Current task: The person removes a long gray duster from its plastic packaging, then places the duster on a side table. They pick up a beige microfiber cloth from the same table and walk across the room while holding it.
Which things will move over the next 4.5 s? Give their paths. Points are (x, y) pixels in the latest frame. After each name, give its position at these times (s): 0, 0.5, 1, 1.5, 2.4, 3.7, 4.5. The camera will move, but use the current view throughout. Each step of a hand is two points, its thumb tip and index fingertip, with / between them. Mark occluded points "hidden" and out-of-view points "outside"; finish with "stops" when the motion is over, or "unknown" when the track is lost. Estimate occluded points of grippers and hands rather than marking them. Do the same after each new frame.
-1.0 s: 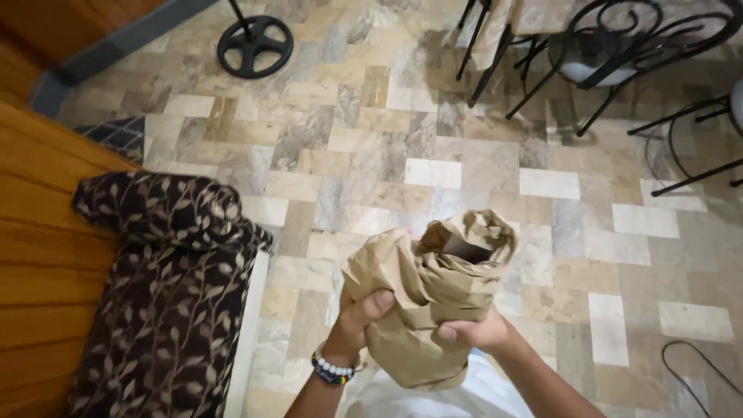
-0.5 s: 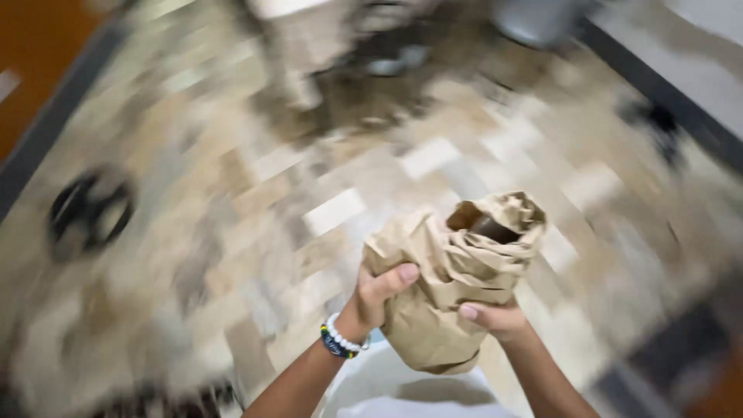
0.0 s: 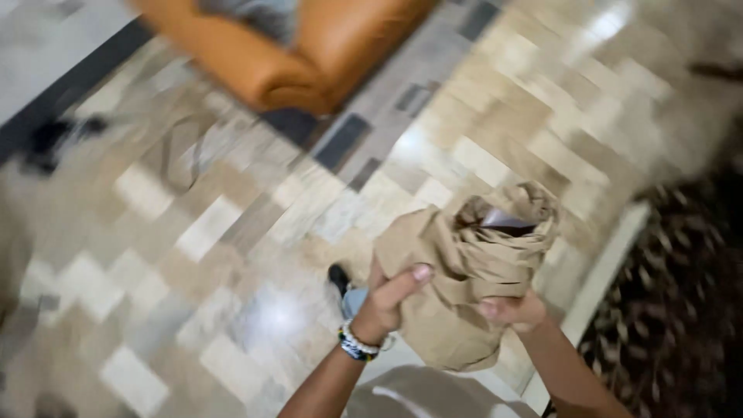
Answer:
crumpled brown paper bag: (460, 279) (473, 209) (568, 104) outside outside outside outside
left hand: (416, 270)/(405, 229) (468, 166)/(482, 151) (555, 87)/(535, 58) outside outside outside outside
right hand: (488, 303)/(475, 278) (490, 235)/(487, 199) (560, 134)/(574, 108) (595, 12)/(597, 3) outside outside outside

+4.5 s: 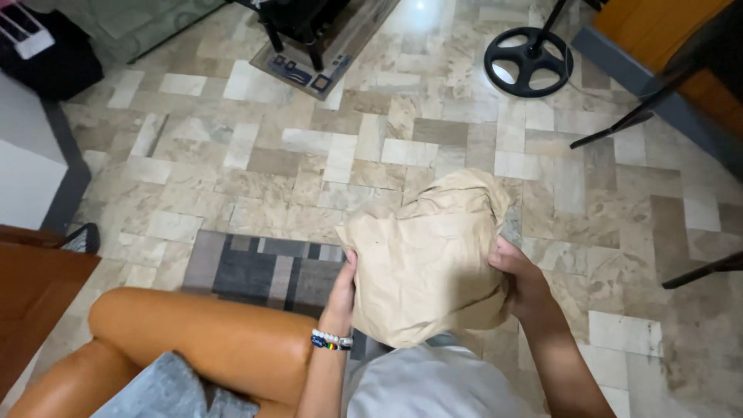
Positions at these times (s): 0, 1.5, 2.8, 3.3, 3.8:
crumpled brown paper bag: (425, 261) (631, 262) outside (726, 330) outside
small gray package with orange label: hidden hidden (698, 278) (688, 272) outside
left hand: (349, 252)/(374, 246) (608, 216)/(611, 194) (689, 271)/(695, 283) (696, 260)/(690, 270) outside
right hand: (492, 255)/(481, 230) (651, 296)/(662, 297) outside outside outside

